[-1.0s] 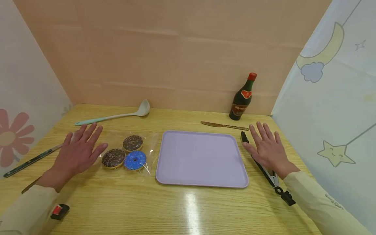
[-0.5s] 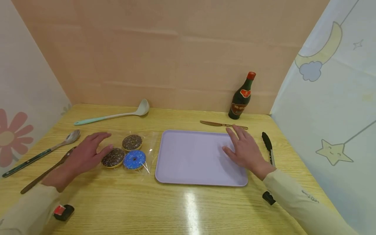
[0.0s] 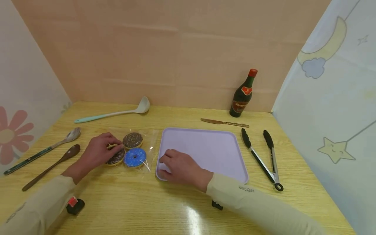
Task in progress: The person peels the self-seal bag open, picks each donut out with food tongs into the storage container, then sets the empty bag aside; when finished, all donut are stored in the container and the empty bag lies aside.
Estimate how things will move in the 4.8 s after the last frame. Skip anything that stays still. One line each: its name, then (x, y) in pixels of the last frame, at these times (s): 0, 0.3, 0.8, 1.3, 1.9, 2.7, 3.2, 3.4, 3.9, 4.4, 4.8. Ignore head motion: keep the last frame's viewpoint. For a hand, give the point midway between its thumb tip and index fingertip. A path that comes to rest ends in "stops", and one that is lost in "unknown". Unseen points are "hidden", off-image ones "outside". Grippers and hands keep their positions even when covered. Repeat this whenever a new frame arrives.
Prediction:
right hand: (163, 169) (148, 176) (150, 173) (152, 172) (159, 172) (154, 158) (162, 155) (163, 155) (157, 147) (154, 143) (160, 141)

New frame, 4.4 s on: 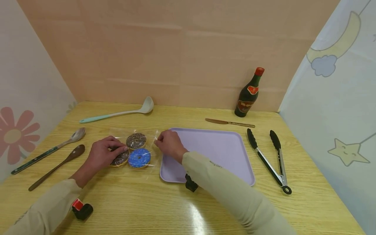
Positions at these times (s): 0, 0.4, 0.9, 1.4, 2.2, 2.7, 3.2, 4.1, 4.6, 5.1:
left hand: (126, 150) (126, 150) (126, 150) (126, 150) (124, 148) (123, 150) (120, 147) (122, 146) (124, 145) (121, 144)
right hand: (158, 144) (164, 142) (166, 141) (162, 138) (166, 145) (166, 157) stops

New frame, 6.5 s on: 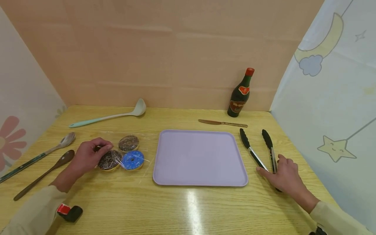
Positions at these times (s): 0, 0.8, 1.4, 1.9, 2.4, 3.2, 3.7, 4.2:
black and steel food tongs: (263, 156) (261, 152) (207, 152) (183, 156) (178, 158) (172, 158) (172, 159) (177, 158)
right hand: (274, 164) (268, 157) (218, 156) (194, 157) (188, 158) (181, 158) (181, 160) (187, 158)

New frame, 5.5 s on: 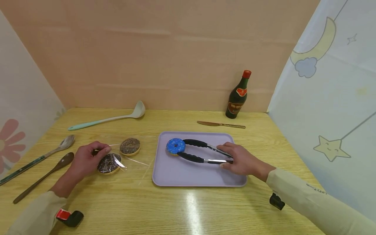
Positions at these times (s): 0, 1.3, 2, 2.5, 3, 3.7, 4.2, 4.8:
chocolate sprinkled donut: (130, 147) (130, 147) (130, 147) (130, 147) (131, 149) (149, 154) (168, 155) (196, 149)
black and steel food tongs: (210, 154) (179, 156) (164, 155) (160, 155) (161, 158) (183, 166) (203, 170) (228, 166)
right hand: (221, 158) (189, 160) (173, 158) (168, 159) (170, 161) (193, 170) (214, 177) (239, 174)

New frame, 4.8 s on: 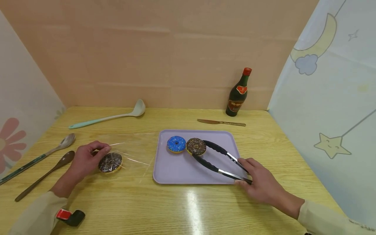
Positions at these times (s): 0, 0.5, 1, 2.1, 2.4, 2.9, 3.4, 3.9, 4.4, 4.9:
chocolate sprinkled donut: (110, 163) (110, 163) (110, 163) (110, 163) (110, 163) (110, 163) (110, 163) (111, 163) (112, 163) (126, 153)
black and steel food tongs: (228, 164) (231, 162) (231, 163) (182, 158) (176, 154) (161, 156) (156, 159) (152, 160) (152, 160) (166, 157)
right hand: (239, 172) (243, 168) (243, 169) (194, 160) (186, 157) (170, 159) (166, 159) (161, 160) (162, 161) (176, 159)

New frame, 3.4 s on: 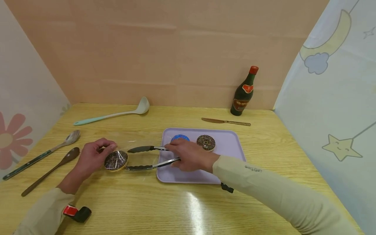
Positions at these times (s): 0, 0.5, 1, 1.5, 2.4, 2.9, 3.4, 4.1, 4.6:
chocolate sprinkled donut: (116, 161) (115, 161) (116, 161) (130, 151) (177, 147) (218, 137) (229, 143) stops
black and steel food tongs: (160, 157) (155, 159) (156, 159) (170, 156) (217, 162) (256, 163) (264, 165) (270, 156) (275, 155)
left hand: (115, 147) (114, 148) (114, 149) (111, 148) (107, 148) (108, 148) (110, 151) stops
right hand: (169, 158) (165, 158) (166, 160) (180, 159) (229, 169) (269, 171) (279, 174) (284, 165) (283, 165)

